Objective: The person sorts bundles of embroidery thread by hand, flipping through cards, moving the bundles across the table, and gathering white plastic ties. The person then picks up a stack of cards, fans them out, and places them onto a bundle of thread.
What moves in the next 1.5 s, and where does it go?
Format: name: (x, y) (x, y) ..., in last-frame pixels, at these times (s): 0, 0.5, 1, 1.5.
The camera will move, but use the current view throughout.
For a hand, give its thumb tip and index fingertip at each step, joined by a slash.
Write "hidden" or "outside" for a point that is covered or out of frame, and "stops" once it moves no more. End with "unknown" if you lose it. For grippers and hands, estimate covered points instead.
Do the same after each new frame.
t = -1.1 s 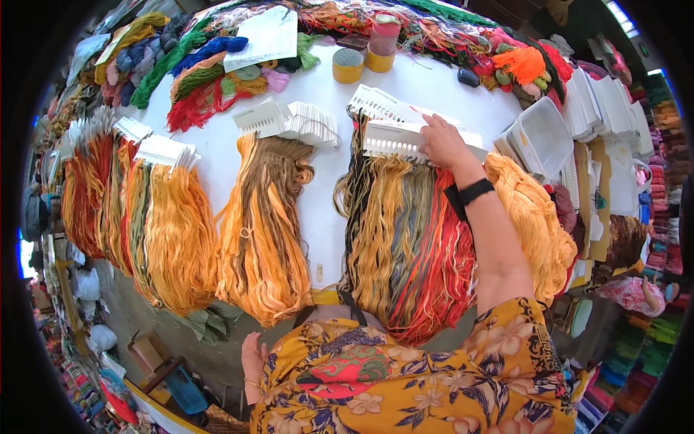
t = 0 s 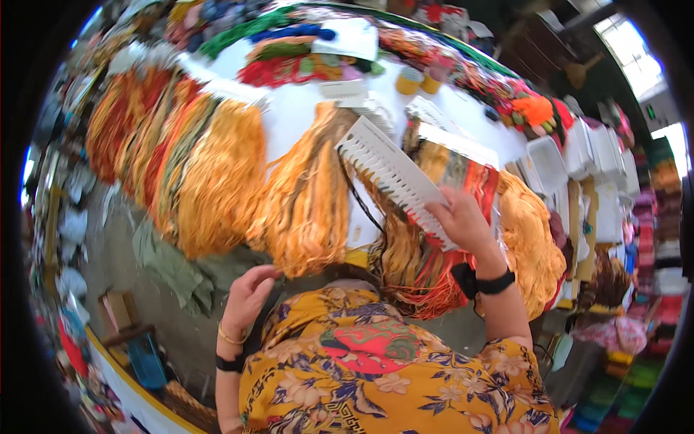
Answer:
stack of white perforated cards with multicolored embroidery threads: (395, 184) (192, 294) (159, 333) (160, 346)
left hand: (271, 281)/(276, 271) (174, 295)/(183, 274) (151, 335)/(147, 316) (159, 349)/(150, 331)
right hand: (429, 205)/(433, 200) (237, 324)/(232, 306) (219, 384)/(197, 303) (224, 371)/(208, 344)

